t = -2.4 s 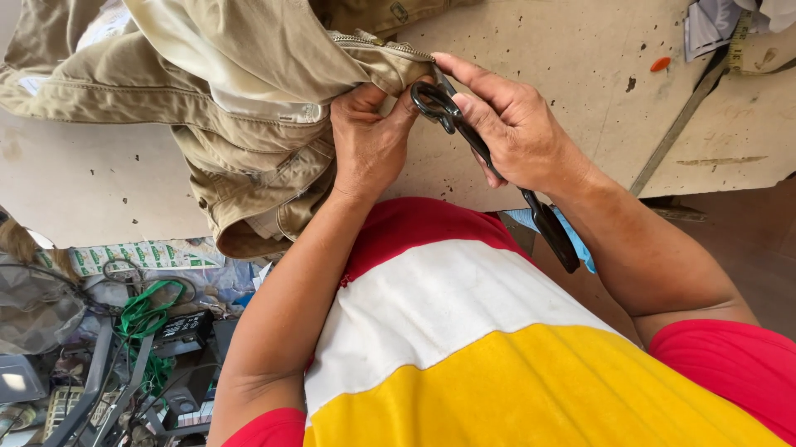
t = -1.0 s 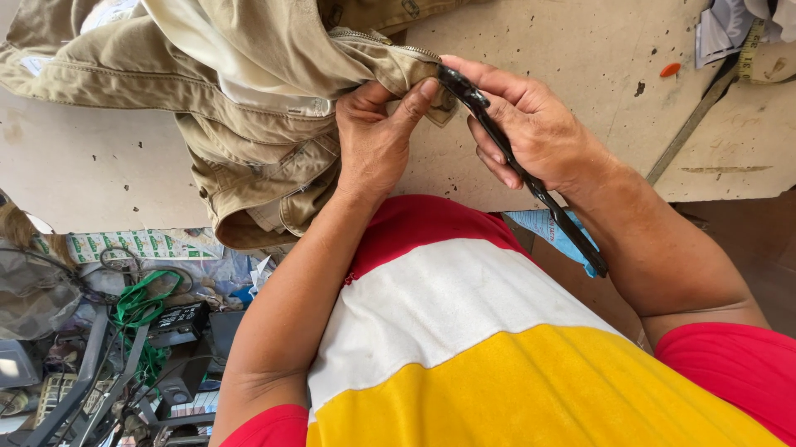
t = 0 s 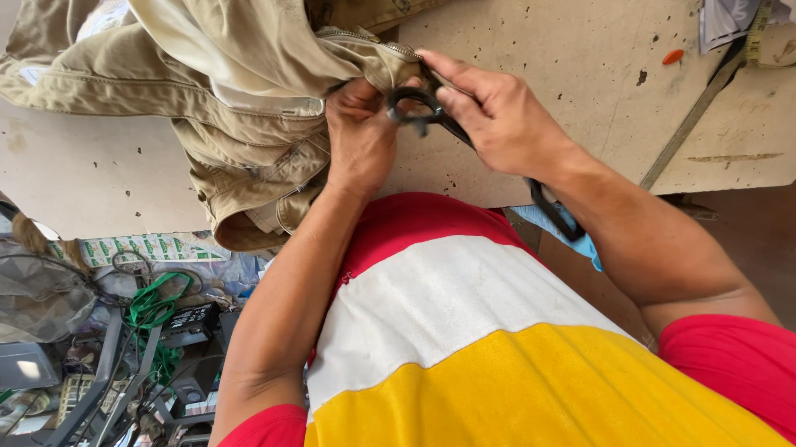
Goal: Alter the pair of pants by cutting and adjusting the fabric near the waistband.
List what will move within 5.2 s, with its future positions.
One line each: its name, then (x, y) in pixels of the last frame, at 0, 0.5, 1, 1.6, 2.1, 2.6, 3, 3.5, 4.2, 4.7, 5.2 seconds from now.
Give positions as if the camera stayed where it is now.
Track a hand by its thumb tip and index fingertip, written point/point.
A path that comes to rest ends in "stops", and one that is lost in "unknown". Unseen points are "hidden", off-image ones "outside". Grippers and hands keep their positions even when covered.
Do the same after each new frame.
khaki pants: (243, 87) (234, 92) (238, 94) (231, 81) (228, 82) (232, 79) (232, 79) (238, 85) (230, 69) (255, 17) (255, 33)
black tailor's scissors: (488, 154) (511, 157) (476, 160) (508, 158) (508, 160) (507, 152) (492, 153) (478, 141) (577, 63) (610, 78) (610, 78)
left hand: (415, 82)/(414, 76) (409, 87)/(413, 74) (407, 95)/(410, 92) (403, 92)/(410, 87) (414, 91)/(419, 88) (409, 87)/(408, 114) (410, 84)/(381, 129) (407, 95)/(414, 104) (388, 119)/(393, 105) (384, 125)/(371, 145) (386, 122)/(367, 145)
right hand: (445, 95)/(422, 49) (468, 96)/(425, 69) (434, 100)/(415, 63) (456, 101)/(417, 75) (457, 99)/(417, 76) (451, 88)/(421, 59) (446, 90)/(416, 60) (433, 88)/(414, 60) (533, 23)/(544, 0) (393, 118)/(400, 121) (395, 107)/(402, 103)

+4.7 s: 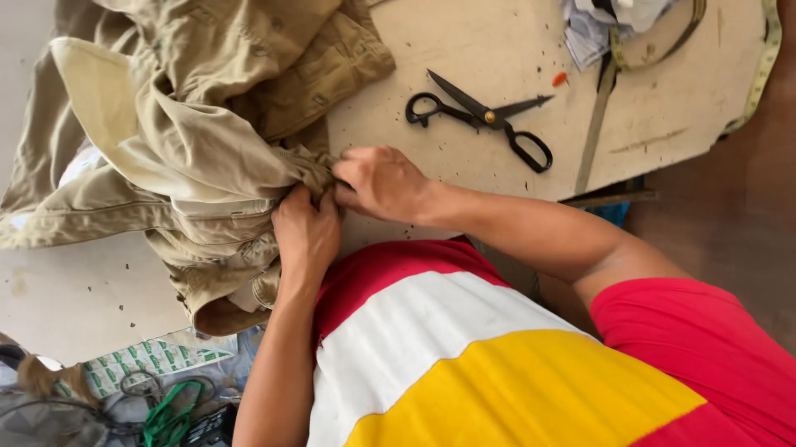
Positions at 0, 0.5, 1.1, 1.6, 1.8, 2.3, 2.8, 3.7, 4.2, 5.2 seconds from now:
khaki pants: (199, 137) (205, 147) (220, 157) (221, 139) (216, 135) (223, 151) (228, 143) (250, 170) (246, 186) (269, 193)
black tailor's scissors: (489, 118) (489, 118) (489, 118) (482, 91) (488, 106) (417, 139) (425, 161) (410, 146) (414, 142) (470, 90)
left hand: (327, 192)/(321, 211) (331, 189)/(320, 212) (341, 209)/(346, 212) (375, 165)/(374, 157) (354, 109)/(348, 111) (354, 108)/(351, 125) (360, 110)/(357, 135) (355, 123)/(345, 140) (350, 124)/(347, 134) (377, 330)/(374, 320)
right hand: (331, 185)/(340, 186) (335, 175)/(341, 171) (349, 199)/(370, 215) (441, 88)/(459, 61) (450, 95)/(462, 79) (394, 72)/(365, 94) (372, 109)/(355, 95) (352, 108)/(332, 105) (355, 101)/(328, 89) (412, 301)/(439, 266)

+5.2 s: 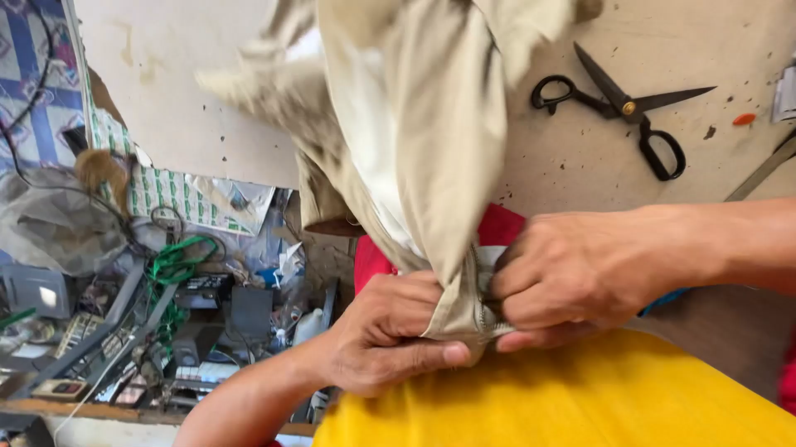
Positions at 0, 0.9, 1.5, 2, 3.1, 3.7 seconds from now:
khaki pants: (410, 143) (414, 144) (432, 135) (410, 125) (405, 113) (422, 111)
left hand: (461, 343)/(458, 328) (431, 319)/(400, 323) (420, 325)/(369, 338) (446, 206)/(372, 229) (444, 212)/(426, 236) (446, 277)/(413, 288)
right hand: (507, 329)/(546, 305) (509, 285)/(541, 264) (522, 281)/(557, 261) (489, 283)/(528, 267) (446, 239)/(484, 227) (467, 250)/(482, 222)

